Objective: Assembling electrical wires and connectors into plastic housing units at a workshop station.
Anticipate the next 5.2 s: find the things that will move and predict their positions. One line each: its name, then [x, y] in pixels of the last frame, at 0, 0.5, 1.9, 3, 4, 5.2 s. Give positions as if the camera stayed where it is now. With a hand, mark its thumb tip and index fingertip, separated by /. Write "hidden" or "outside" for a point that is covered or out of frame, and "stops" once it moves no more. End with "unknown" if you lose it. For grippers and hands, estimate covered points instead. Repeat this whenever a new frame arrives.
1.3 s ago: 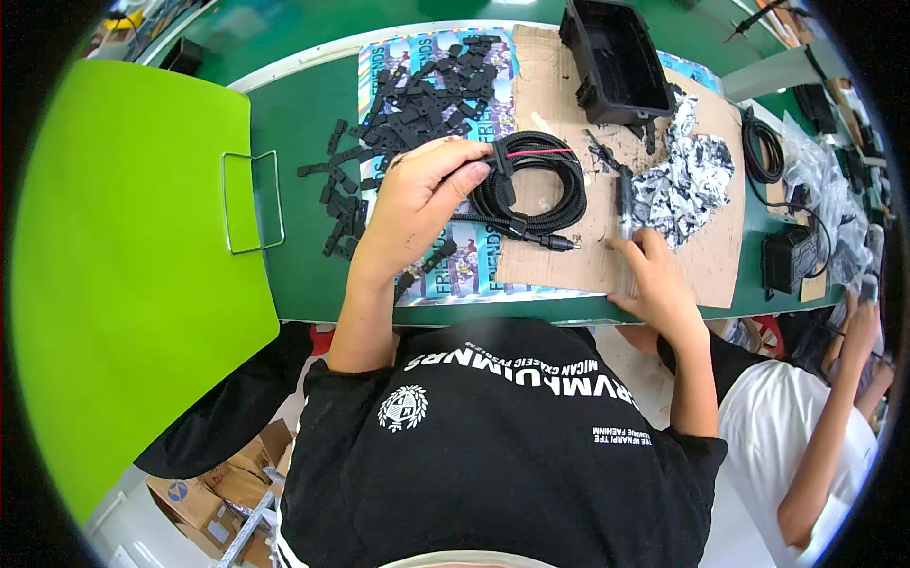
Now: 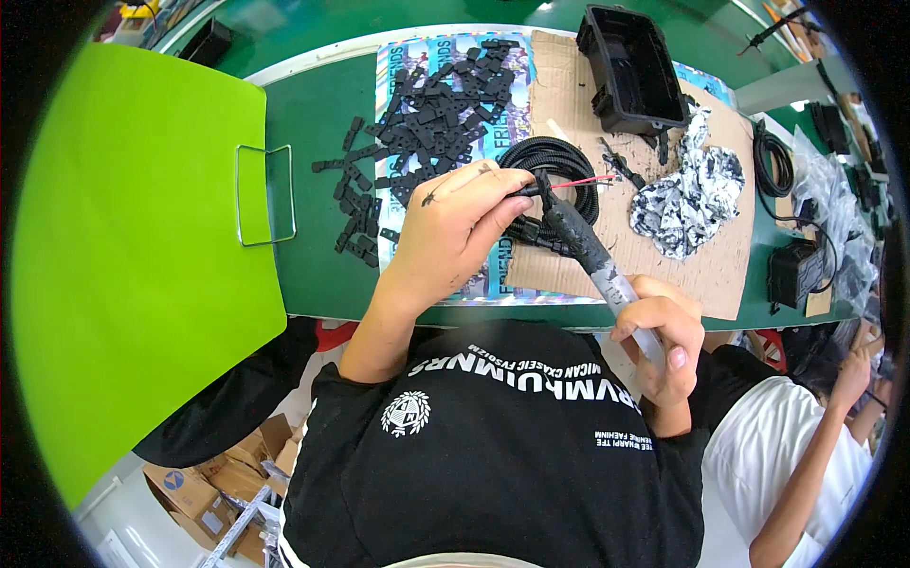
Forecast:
coiled black corrugated cable with red wire: [549, 190] [548, 189] [577, 196] [607, 258] [602, 263] [576, 263]
glue syringe with black-stained tip: [597, 263] [603, 268] [654, 222] stops
black plastic housing box: [631, 71] [631, 71] [631, 71] [627, 57] [534, 184] [543, 182]
left hand: [523, 205]/[525, 181] [520, 211]/[526, 185] [614, 270]/[600, 234] [669, 130]/[663, 89] [499, 176]/[519, 120] [513, 204]/[523, 135]
right hand: [680, 352]/[620, 329] [694, 355]/[627, 335] [648, 292]/[669, 214] [713, 306]/[717, 295] [619, 221]/[635, 201] [562, 200]/[565, 188]

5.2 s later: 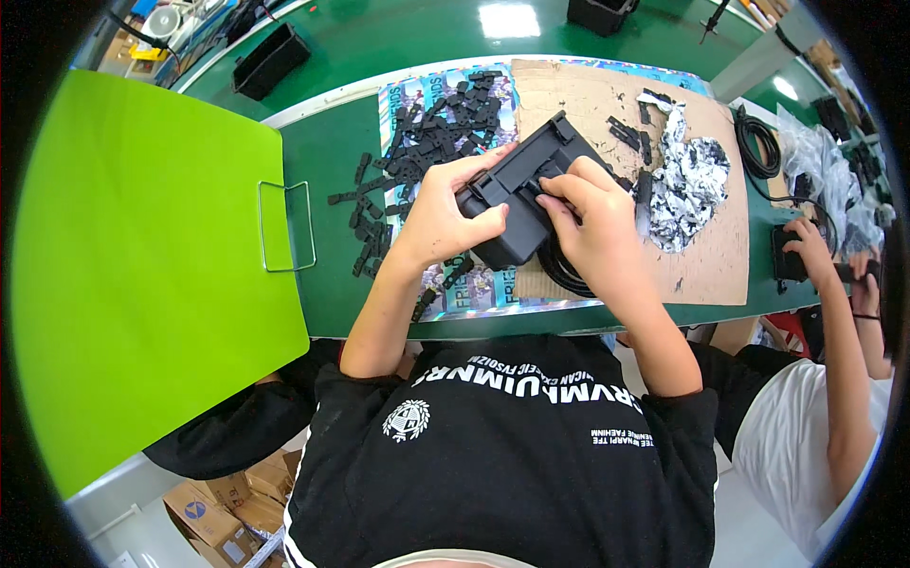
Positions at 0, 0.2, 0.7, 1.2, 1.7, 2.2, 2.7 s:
coiled black corrugated cable with red wire: [569, 260] [575, 247] [597, 240] [598, 238] [569, 234] [845, 335] [772, 175]
black plastic housing box: [529, 189] [515, 184] [515, 191] [515, 192] [493, 171] [662, 166] [763, 278]
left hand: [505, 212]/[509, 152] [486, 208]/[494, 150] [496, 210]/[491, 160] [494, 208]/[492, 162] [457, 197]/[452, 147] [622, 160]/[622, 121] [759, 247]/[752, 254]
right hand: [549, 204]/[550, 192] [534, 199]/[535, 189] [518, 228]/[519, 213] [516, 215]/[517, 204] [586, 214]/[597, 189] unknown

